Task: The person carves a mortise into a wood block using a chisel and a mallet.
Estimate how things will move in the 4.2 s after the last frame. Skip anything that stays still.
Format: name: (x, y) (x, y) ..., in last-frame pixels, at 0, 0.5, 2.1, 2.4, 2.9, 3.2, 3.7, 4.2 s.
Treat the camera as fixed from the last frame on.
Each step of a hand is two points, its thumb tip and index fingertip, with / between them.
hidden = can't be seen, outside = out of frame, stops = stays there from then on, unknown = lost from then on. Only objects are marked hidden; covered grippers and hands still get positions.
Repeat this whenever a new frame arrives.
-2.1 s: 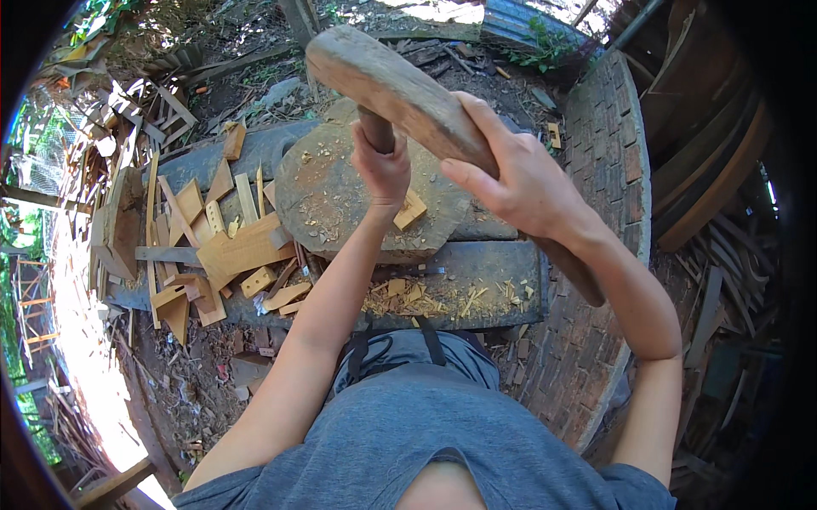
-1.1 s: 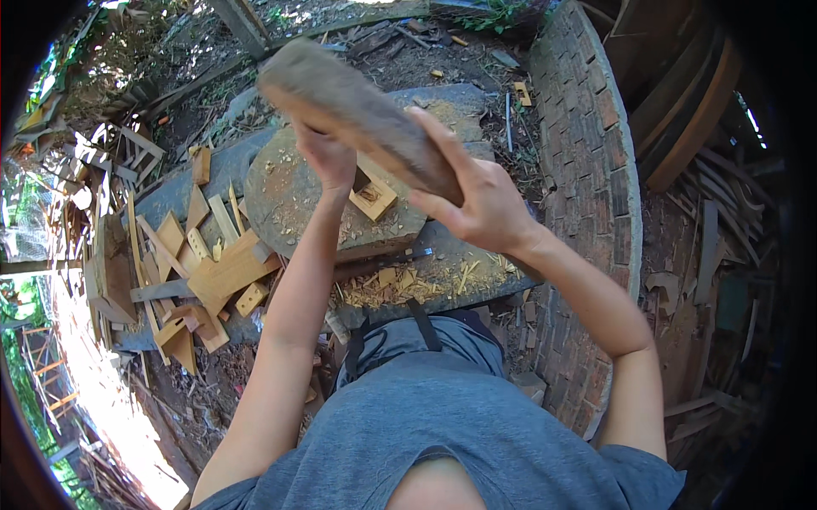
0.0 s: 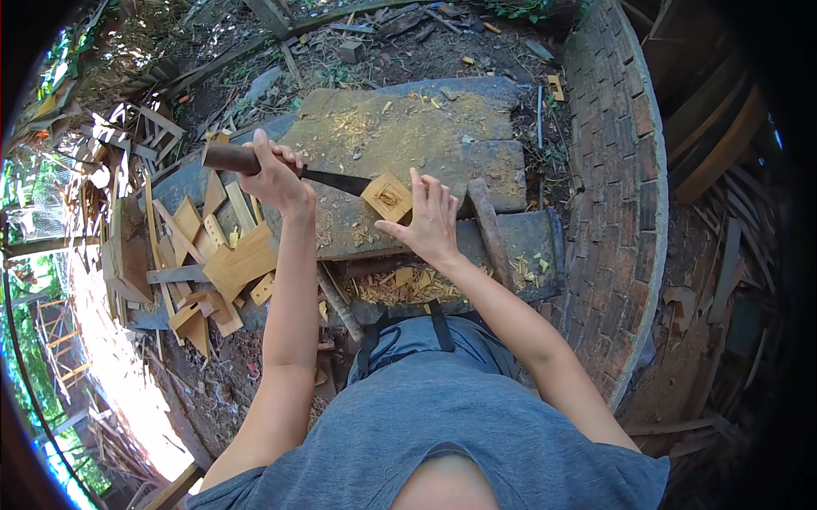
wide-blade chisel: (288, 170) (332, 141) (359, 132) (403, 128) (365, 130) (360, 128) (367, 126) (365, 141)
left hand: (257, 133)/(260, 151) (324, 90)/(325, 107) (372, 83)/(365, 94) (433, 90)/(416, 92) (376, 80)/(367, 95) (366, 78)/(358, 93) (383, 81)/(374, 91) (381, 97)/(368, 103)
right hand: (388, 217)/(419, 171) (402, 218)/(397, 176) (399, 217)/(396, 173) (400, 216)/(399, 174) (397, 216)/(395, 174) (397, 216)/(395, 174) (396, 217)/(394, 174) (448, 205)/(468, 175)

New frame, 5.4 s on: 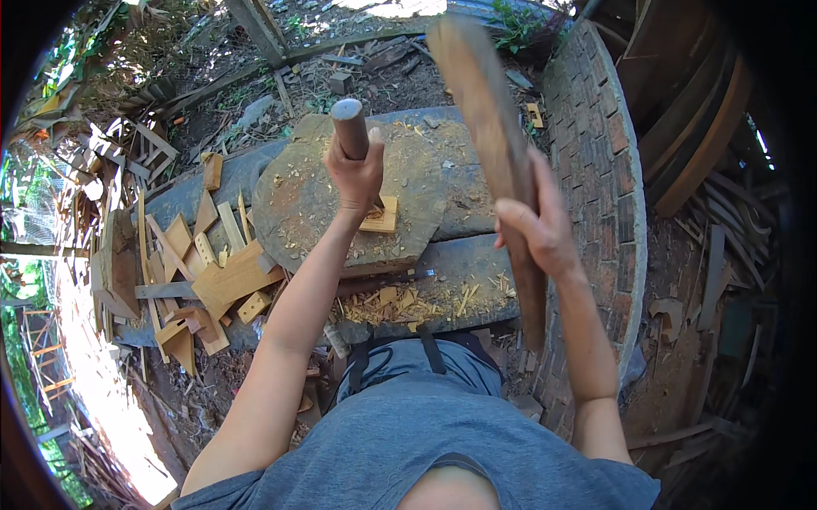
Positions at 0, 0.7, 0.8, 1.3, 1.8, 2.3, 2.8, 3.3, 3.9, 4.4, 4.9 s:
wooden club mallet: (507, 172) (510, 109) (434, 146) (423, 150) (486, 261) (478, 268) (478, 268) (478, 268) (478, 268) (477, 264) (490, 253)
left hand: (371, 131)/(362, 138) (376, 136)/(363, 133) (377, 137)/(362, 128) (379, 139)/(362, 131) (378, 126)/(365, 122) (368, 122)/(355, 135) (363, 102)/(350, 114) (359, 109)/(349, 119) (369, 128)/(350, 133) (374, 137)/(352, 134) (386, 127)/(377, 142)
right hand: (501, 206)/(510, 150) (461, 119)/outside (444, 172)/(442, 90) (425, 193)/(422, 108) (480, 282)/(500, 252) (361, 228)/(403, 186) (352, 231)/(396, 188) (349, 231)/(396, 184) (368, 239)/(411, 201) (473, 284)/(495, 273) (479, 258)/(488, 246)

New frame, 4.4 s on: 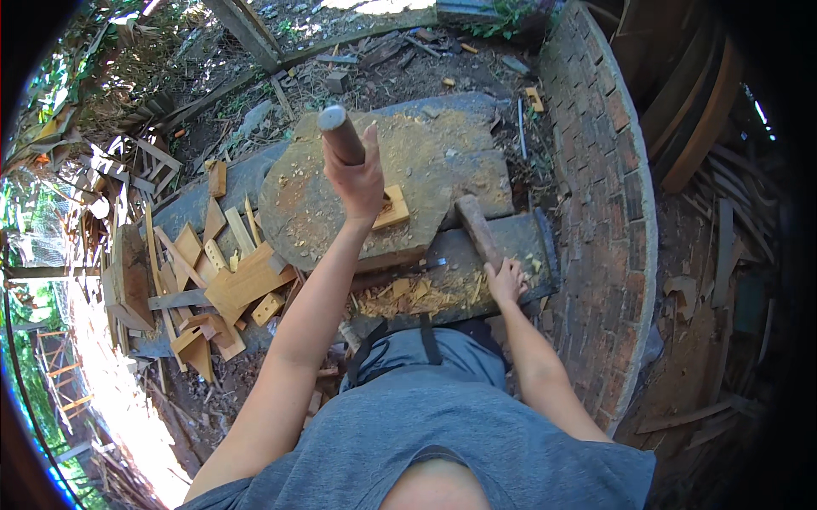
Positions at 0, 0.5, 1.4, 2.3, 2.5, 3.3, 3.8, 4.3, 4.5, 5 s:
wooden club mallet: (490, 252) (502, 239) (467, 156) (496, 252) stops
wide-blade chisel: (356, 166) (368, 161) (372, 157) (369, 160) (364, 159) (340, 155) (334, 156) (345, 151) stops
left hand: (377, 130)/(355, 129) (388, 120)/(381, 135) (395, 129)/(385, 129) (388, 123)/(381, 139) (379, 119)/(372, 134) (329, 114)/(328, 126) (325, 104)/(320, 121) (343, 104)/(337, 121) stops
right hand: (487, 273)/(509, 261) (491, 246)/(499, 233) (480, 196)/(477, 124) (373, 235)/(417, 188) (372, 232)/(410, 186) stops

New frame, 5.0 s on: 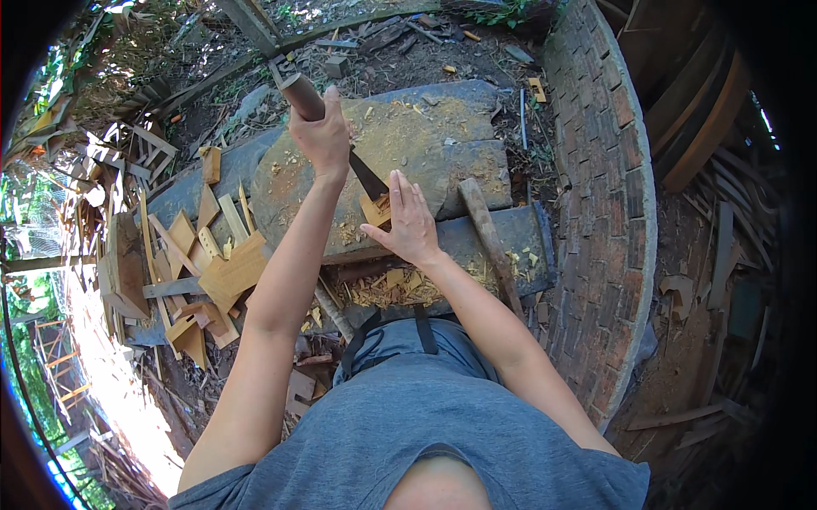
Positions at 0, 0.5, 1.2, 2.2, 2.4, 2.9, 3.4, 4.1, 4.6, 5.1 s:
wooden club mallet: (492, 242) (492, 242) (492, 242) (489, 252) (495, 244) (403, 186) (444, 169) (488, 252) (484, 244) (484, 244)
wide-blade chisel: (334, 138) (333, 137) (344, 139) (348, 157) (348, 155) (357, 163) (355, 164) (344, 151) (338, 142) (324, 163)
left hand: (330, 88)/(326, 105) (330, 87)/(323, 104) (343, 89)/(334, 104) (348, 110)/(338, 127) (355, 109)/(344, 124) (375, 122)/(354, 121) (369, 121)/(348, 117) (350, 107)/(338, 119) (341, 98)/(329, 111) (320, 121)/(307, 127)

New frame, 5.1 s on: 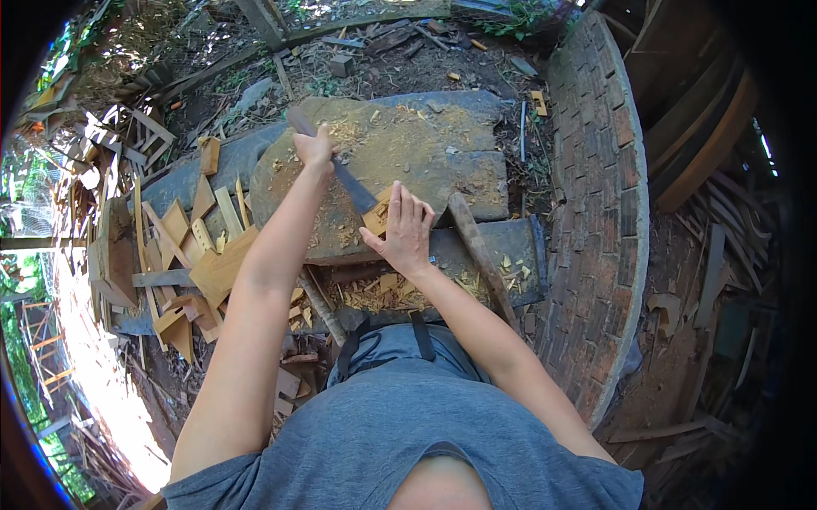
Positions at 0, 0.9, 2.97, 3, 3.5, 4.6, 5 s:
wooden club mallet: (481, 256) (481, 256) (483, 255) (482, 255) (480, 252) (462, 146) (451, 143)
wide-blade chisel: (331, 162) (292, 185) stops
narrow-blade chisel: (387, 275) (380, 272) (352, 195) (355, 192) (345, 181) (360, 187) (340, 186)
left hand: (330, 119)/(317, 125) (380, 289)/(387, 279) (328, 104)/(330, 117) (329, 102)/(331, 117) (325, 104)/(324, 123) (392, 136)/(381, 139) (389, 140)/(379, 139)
right hand: (367, 229)/(404, 184) (367, 229)/(405, 182) (475, 262)/(476, 250) (476, 261)/(476, 249) (476, 263)/(491, 243) (457, 173)/(467, 91) (443, 180)/(433, 65)

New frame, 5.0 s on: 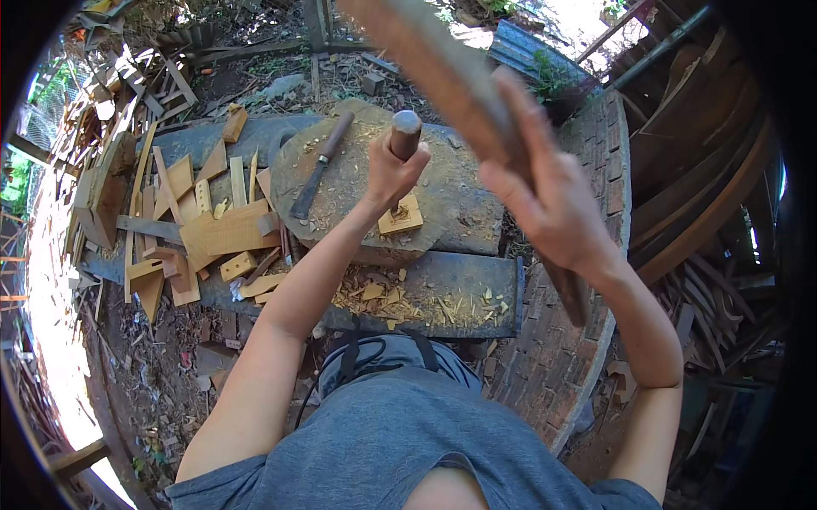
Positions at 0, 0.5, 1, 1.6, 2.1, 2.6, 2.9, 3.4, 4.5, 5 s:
wooden club mallet: (504, 147) (480, 170) (509, 166) (452, 217) stops
narrow-blade chisel: (401, 159) (405, 172) (408, 162) (398, 167) (398, 162) (375, 148) (343, 163) (347, 149) (390, 147) (428, 163)
left hand: (422, 148)/(413, 146) (433, 151)/(426, 149) (430, 150)/(422, 145) (424, 145)/(413, 145) (419, 138)/(411, 147) (386, 108)/(377, 114) (333, 127)/(328, 134) (345, 108)/(338, 118) (406, 110)/(400, 121) (466, 153)/(450, 157)
right hand: (491, 172)/(499, 91) (480, 207)/(484, 115) (491, 191)/(513, 125) (437, 222)/(457, 188) (405, 234)/(431, 191) (379, 234)/(414, 195) (377, 233)/(412, 194) (405, 230)/(433, 192) (444, 235)/(465, 202) (443, 232)/(464, 202)

